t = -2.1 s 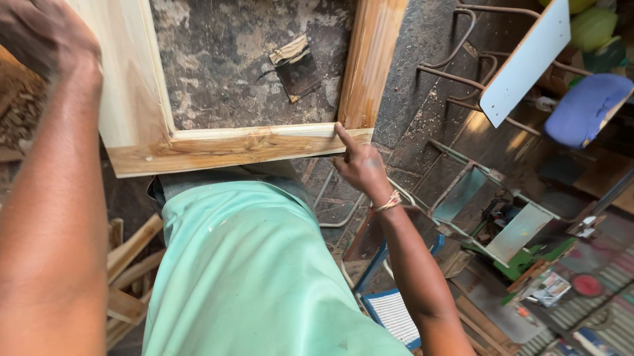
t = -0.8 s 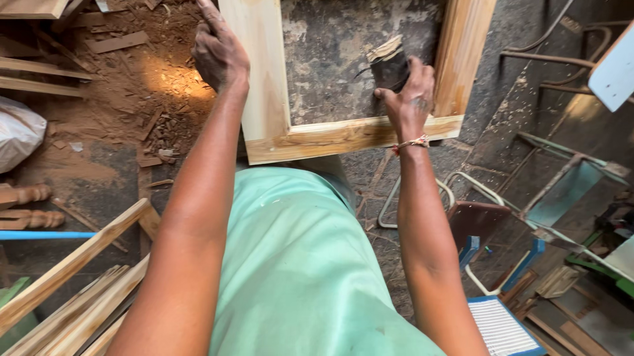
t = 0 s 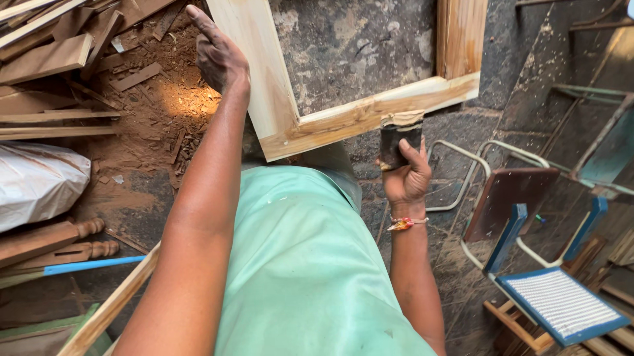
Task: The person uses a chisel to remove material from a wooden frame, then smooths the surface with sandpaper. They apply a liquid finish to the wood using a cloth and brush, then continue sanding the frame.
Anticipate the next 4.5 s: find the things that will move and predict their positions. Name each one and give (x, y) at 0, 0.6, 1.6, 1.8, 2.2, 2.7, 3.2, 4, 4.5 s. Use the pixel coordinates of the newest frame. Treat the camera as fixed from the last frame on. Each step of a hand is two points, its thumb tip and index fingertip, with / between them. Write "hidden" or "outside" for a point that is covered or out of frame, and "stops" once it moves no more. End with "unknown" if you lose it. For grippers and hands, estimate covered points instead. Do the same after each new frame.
rectangular wooden frame: (347, 32) (347, 46) (348, 42) (350, 43) (350, 43) (349, 39) (350, 42) (344, 39) (339, 42)
left hand: (181, 5)/(210, 24) (186, 8)/(199, 19) (189, 7)/(217, 24) (189, 6)/(219, 25) (189, 7)/(217, 24) (189, 5)/(222, 25) (186, 4)/(219, 23) outside/(217, 27) outside/(220, 32)
right hand: (403, 144)/(408, 126) (368, 143)/(364, 125) (339, 161)/(324, 140) (391, 135)/(376, 120) (361, 143)/(349, 126) (351, 150)/(338, 129) (382, 125)/(374, 112) (368, 144)/(356, 127) (352, 150)/(343, 137)

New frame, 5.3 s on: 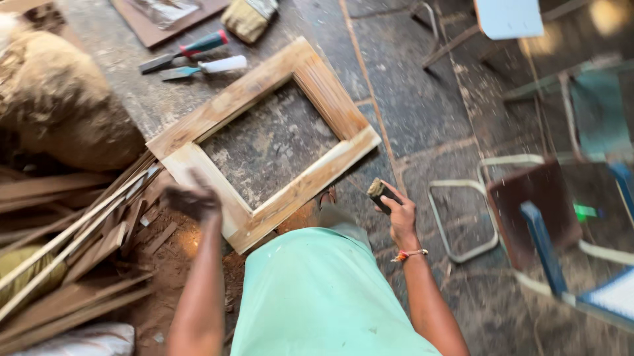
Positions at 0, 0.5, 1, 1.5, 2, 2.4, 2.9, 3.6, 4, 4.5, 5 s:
rectangular wooden frame: (266, 145) (266, 145) (261, 144) (288, 166) (249, 133) (238, 128) (247, 133) (250, 132) (251, 134) (258, 135) (267, 140)
dark flat putty scraper: (382, 195) (411, 138) (416, 109) (429, 135) (428, 170) (428, 182) (430, 199) (422, 190) (419, 191) (401, 164) (387, 128)
left hand: (189, 168)/(159, 172) (321, 195)/(300, 166) (300, 197)/(291, 173) (314, 189)/(295, 156) (260, 124)/(226, 65) (233, 84)/(215, 41) (248, 89)/(236, 57) (248, 94)/(237, 61) (254, 97)/(240, 62) (284, 212)/(265, 178) (289, 202)/(274, 183)
right hand: (384, 198)/(383, 183) (412, 139)/(410, 124) (419, 108)/(415, 94) (432, 134)/(430, 120) (432, 170)/(433, 156) (431, 182)/(433, 169) (434, 200)/(437, 187) (427, 191)/(429, 178) (423, 192)/(425, 178) (405, 164)/(402, 150) (391, 127)/(383, 113)

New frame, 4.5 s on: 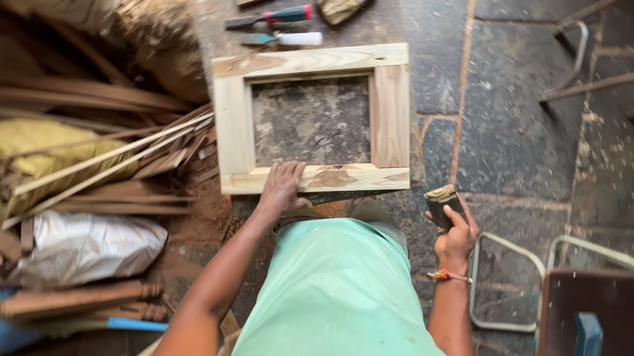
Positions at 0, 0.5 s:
dark flat putty scraper: (444, 207) (444, 164)
right hand: (448, 208)/(453, 192) (448, 165)/(447, 146)

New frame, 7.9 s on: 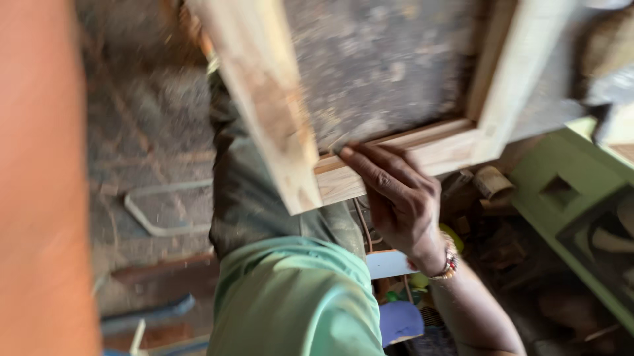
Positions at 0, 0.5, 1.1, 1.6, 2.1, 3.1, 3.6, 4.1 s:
dark flat putty scraper: hidden (484, 169) outside outside outside outside outside outside
right hand: (367, 174)/(348, 153) (498, 180)/(503, 146) outside outside outside outside outside outside

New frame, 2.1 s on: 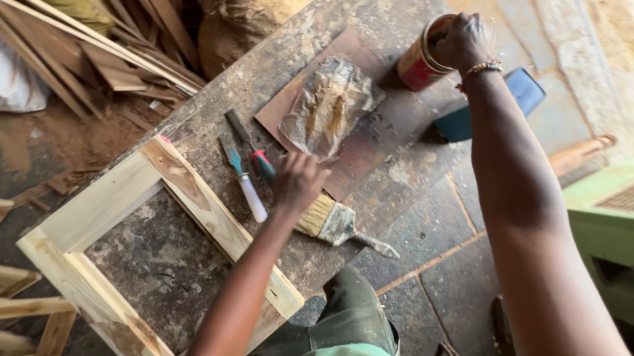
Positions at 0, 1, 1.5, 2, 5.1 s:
rectangular wooden frame: (158, 262) (158, 262) (163, 263) (167, 263) (173, 265)
dark flat putty scraper: (385, 159) (358, 122) (340, 159) (368, 100) (355, 156)
left hand: (328, 169)/(315, 160) (227, 103)/(217, 96) unknown
right hand: (435, 36)/(443, 27) (369, 127)/(364, 115) (342, 176)/(331, 161) (369, 109)/(355, 110) (372, 150)/(372, 159)

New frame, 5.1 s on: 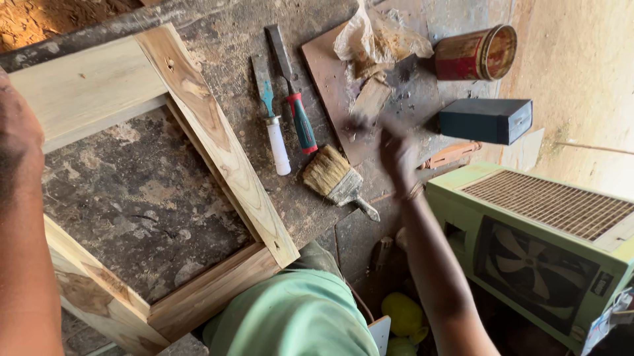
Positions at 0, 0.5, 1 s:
dark flat putty scraper: (365, 121) (365, 103) (367, 100)
right hand: (386, 122)/(378, 129) (370, 84)/(374, 93) (373, 86)/(369, 81)

